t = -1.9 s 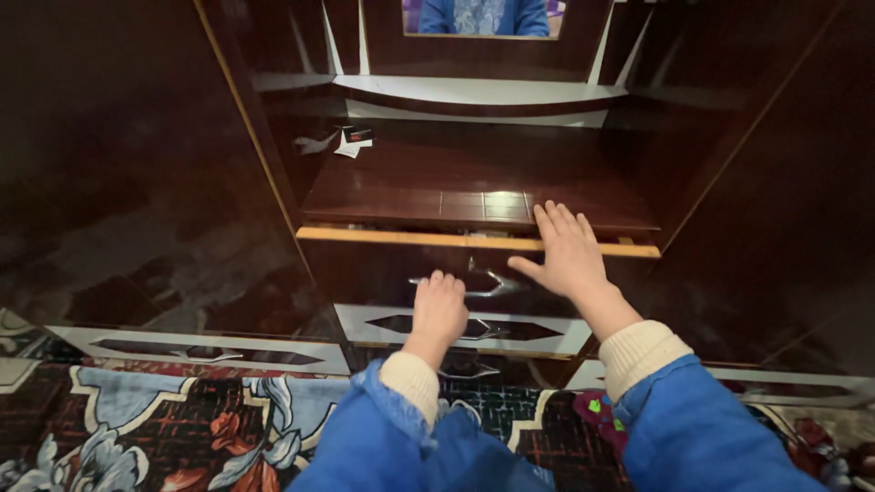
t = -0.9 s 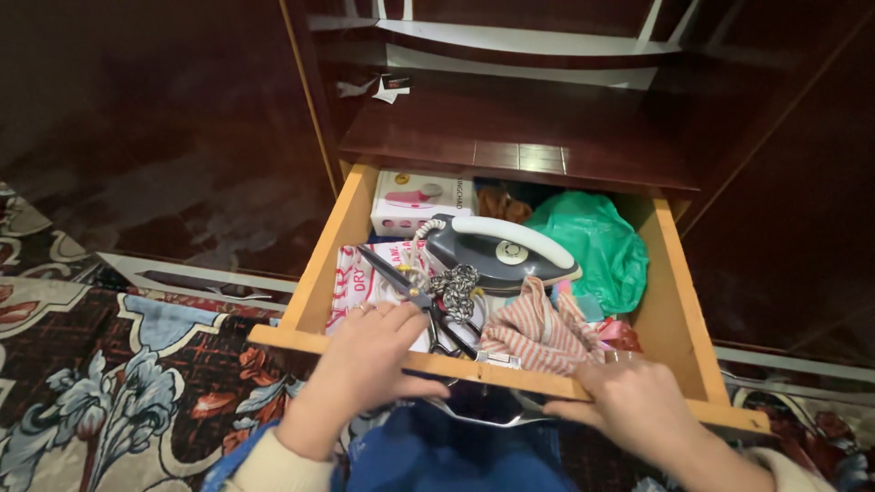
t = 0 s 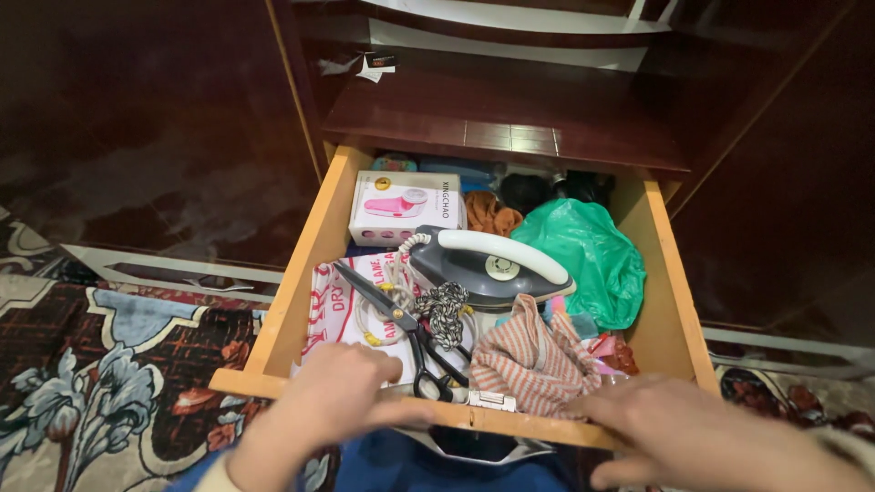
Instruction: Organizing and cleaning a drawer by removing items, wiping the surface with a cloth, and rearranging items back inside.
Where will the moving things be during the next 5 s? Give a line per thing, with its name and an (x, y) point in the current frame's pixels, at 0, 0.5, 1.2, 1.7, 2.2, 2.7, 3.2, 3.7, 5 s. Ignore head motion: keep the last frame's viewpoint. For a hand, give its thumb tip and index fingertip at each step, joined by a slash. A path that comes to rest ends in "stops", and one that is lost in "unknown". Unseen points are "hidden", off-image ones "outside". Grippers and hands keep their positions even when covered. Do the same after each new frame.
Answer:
wooden drawer: (485, 307) (500, 295) stops
pink striped cloth: (533, 361) (533, 361) (526, 352) (538, 326) (445, 246) (376, 179) (369, 213) outside outside
left hand: (433, 424)/(368, 398) (416, 249)/(396, 241) (407, 263)/(400, 259) (420, 217)/(399, 204) (435, 260)/(443, 237) (364, 199)/(357, 171) (371, 217)/(363, 178) outside (149, 356)/(97, 336)
right hand: (593, 488)/(560, 417) (508, 265)/(505, 224) (501, 335)/(492, 318) (517, 306)/(507, 282) (502, 255)/(508, 212) (468, 335)/(423, 304) (391, 231)/(385, 185) (160, 393)/(123, 350) (307, 304)/(306, 292)

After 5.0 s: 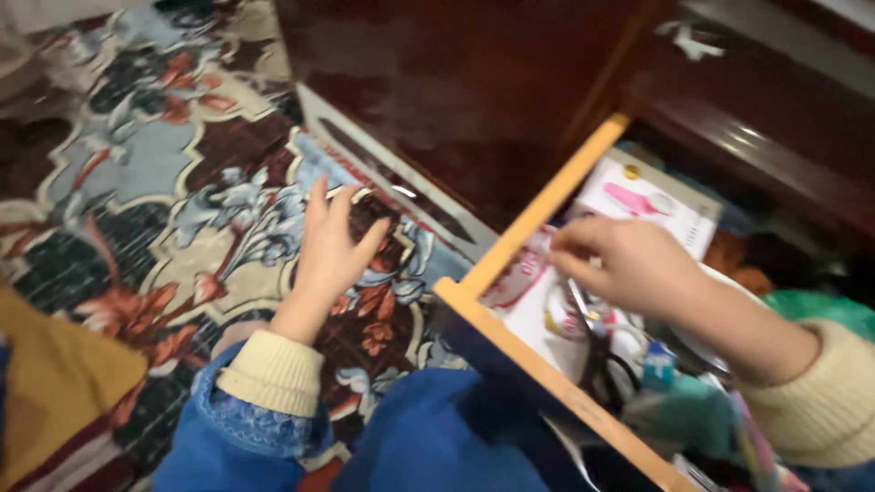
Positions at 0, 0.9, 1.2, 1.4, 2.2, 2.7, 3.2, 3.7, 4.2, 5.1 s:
black-handled scissors: (596, 342) (646, 307) (733, 176) (670, 150) (267, 348) hidden hidden hidden hidden hidden
clothes iron with white handle and cord: (697, 328) (697, 328) (697, 328) (697, 328) (697, 328) (697, 328) (697, 328) (697, 328) (697, 328) (723, 307)
teal packet: (690, 414) (690, 414) (690, 414) (690, 414) (690, 414) (690, 414) (690, 414) (690, 414) (739, 466) (800, 447)
left hand: (386, 224)/(357, 184) (612, 240)/(599, 204) (690, 320)/(670, 239) (603, 294)/(607, 238) (293, 374)/(256, 393) (289, 285)/(239, 277) (671, 229)/(659, 196) (553, 337)/(626, 313) (594, 320)/(601, 308) (701, 253)/(693, 238)
right hand: (558, 262)/(553, 247) (621, 293)/(649, 283) (696, 176)/(708, 184) (666, 140)/(641, 164) (419, 248)/(433, 243) (491, 243)/(489, 217) (799, 305)/(799, 270) (724, 355)/(717, 335) (729, 468)/(737, 448) (758, 369)/(737, 334)

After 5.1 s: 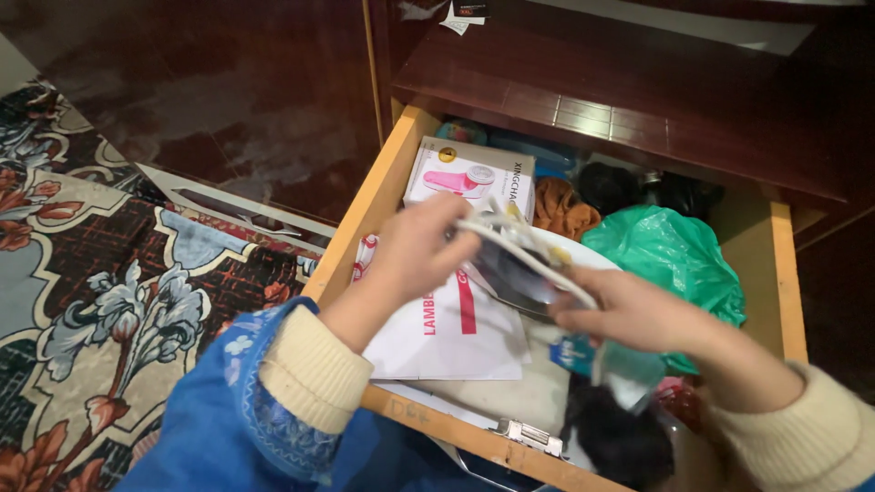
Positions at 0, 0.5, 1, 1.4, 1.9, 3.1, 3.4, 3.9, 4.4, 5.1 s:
clothes iron with white handle and cord: (536, 271) (550, 275) (544, 278) (549, 274) (545, 260) (192, 403) (224, 368) (230, 379) hidden hidden
left hand: (477, 237)/(472, 224) (498, 246)/(475, 257) (527, 286)/(495, 245) (492, 261)/(463, 237) (509, 293)/(510, 260) (199, 421)/(184, 421) (245, 375)/(225, 385) (233, 378)/(204, 389) (232, 203)/(225, 187) (419, 260)/(417, 213)
right hand: (561, 324)/(547, 293) (628, 212)/(605, 248) (602, 230)/(581, 243) (584, 290)/(584, 231) (569, 281)/(572, 242) (232, 305)/(246, 266) (235, 299)/(254, 268) (231, 282)/(232, 262) (486, 201)/(482, 186) (565, 286)/(559, 271)

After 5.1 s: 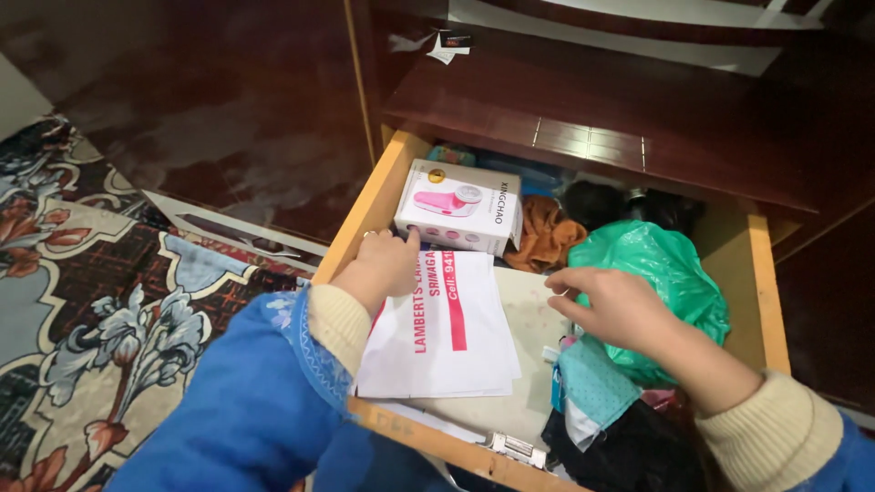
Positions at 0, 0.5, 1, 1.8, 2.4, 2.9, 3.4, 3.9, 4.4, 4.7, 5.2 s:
white bag with red print: (437, 325) (431, 269) (180, 189) (259, 301) stops
folded cream cloth: (520, 362) (520, 362) (520, 362) (520, 362) (520, 362) (520, 362) (520, 362) (520, 362) (451, 328) (451, 321) (282, 293)
left hand: (413, 279)/(412, 233) (402, 231)/(395, 216) (80, 242)/(75, 226) (167, 247)/(131, 236) (380, 221)/(375, 225) (387, 227)/(379, 237) (391, 235)/(387, 241) (393, 237)/(391, 243) (384, 235)/(382, 246) (376, 207)/(369, 214) (319, 212)/(325, 209)
right hand: (553, 302)/(548, 287) (554, 291)/(549, 274) (418, 298)/(411, 271) (462, 304)/(465, 301) (410, 324)/(408, 317) (478, 229)/(467, 218) (538, 109)/(536, 97) (469, 300)/(462, 264) (462, 406)/(462, 383) (469, 321)/(474, 309) (294, 294)/(296, 281)

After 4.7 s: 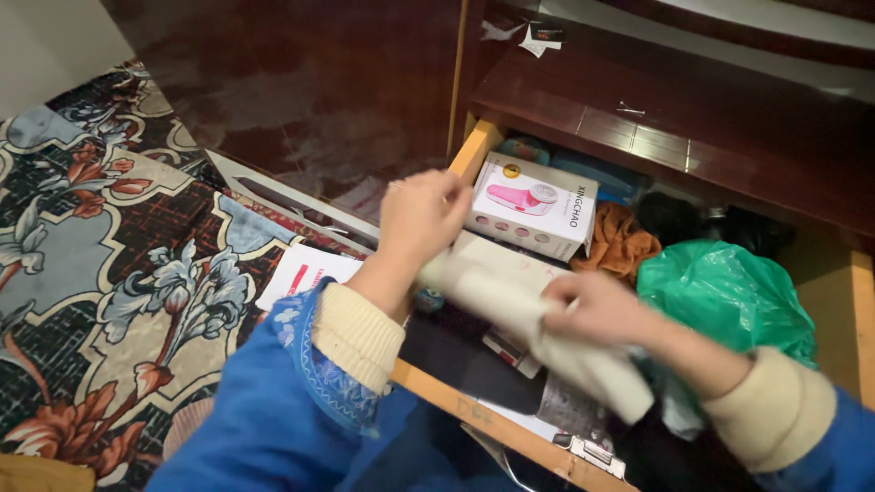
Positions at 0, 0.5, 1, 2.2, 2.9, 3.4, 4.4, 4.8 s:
folded cream cloth: (533, 317) (452, 246) (50, 245) (290, 277) stops
teal packet: (677, 399) (677, 399) (677, 399) (677, 399) (639, 311) (641, 300) (559, 178) (548, 170)
silver pill blister pack: hidden hidden hidden (560, 393) (560, 393) (560, 393) (565, 382) (580, 341)
left hand: (468, 194)/(457, 200) (445, 193)/(432, 190) (29, 239)/(11, 253) (408, 109)/(420, 104) (616, 327)/(623, 256) (626, 307)/(633, 285) (541, 188)/(545, 197) (530, 188)/(530, 204)
right hand: (539, 319)/(542, 308) (414, 269)/(416, 258) (321, 265)/(315, 243) (654, 347)/(622, 315) (650, 299)/(649, 294) (684, 284)/(666, 270) (573, 373)/(573, 363) (590, 318)/(584, 318)

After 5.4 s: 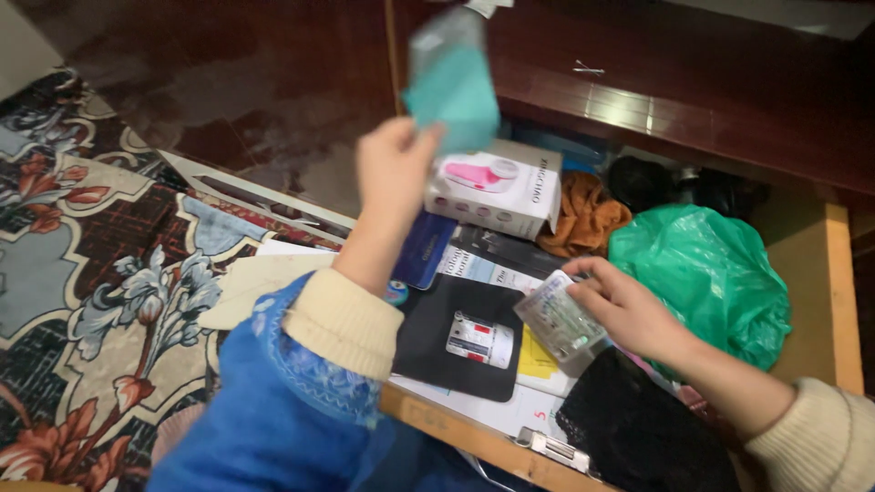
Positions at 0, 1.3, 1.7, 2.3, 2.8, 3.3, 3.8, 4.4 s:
teal packet: (451, 85) (308, 233) stops
silver pill blister pack: (563, 321) (496, 363) stops
white and pink lint remover box: (492, 187) (483, 182) (479, 176) (665, 34) (681, 64) (687, 69) stops
rust orange cloth: (585, 216) (585, 216) (585, 216) (595, 231) (604, 239) (580, 254) (545, 257) (872, 52)
left hand: (436, 132)/(433, 133) (447, 151)/(443, 143) (444, 144)/(444, 134) (404, 120)/(407, 106) (413, 126)/(420, 123) (421, 132)/(424, 128) (424, 136)/(428, 133) (445, 148)/(452, 153)
right hand: (574, 295)/(564, 276) (514, 238)/(521, 156) (508, 231)/(508, 149) (677, 104)/outside (700, 100)/(778, 49) (636, 238)/(656, 212) (584, 273)/(567, 249) (842, 126)/outside

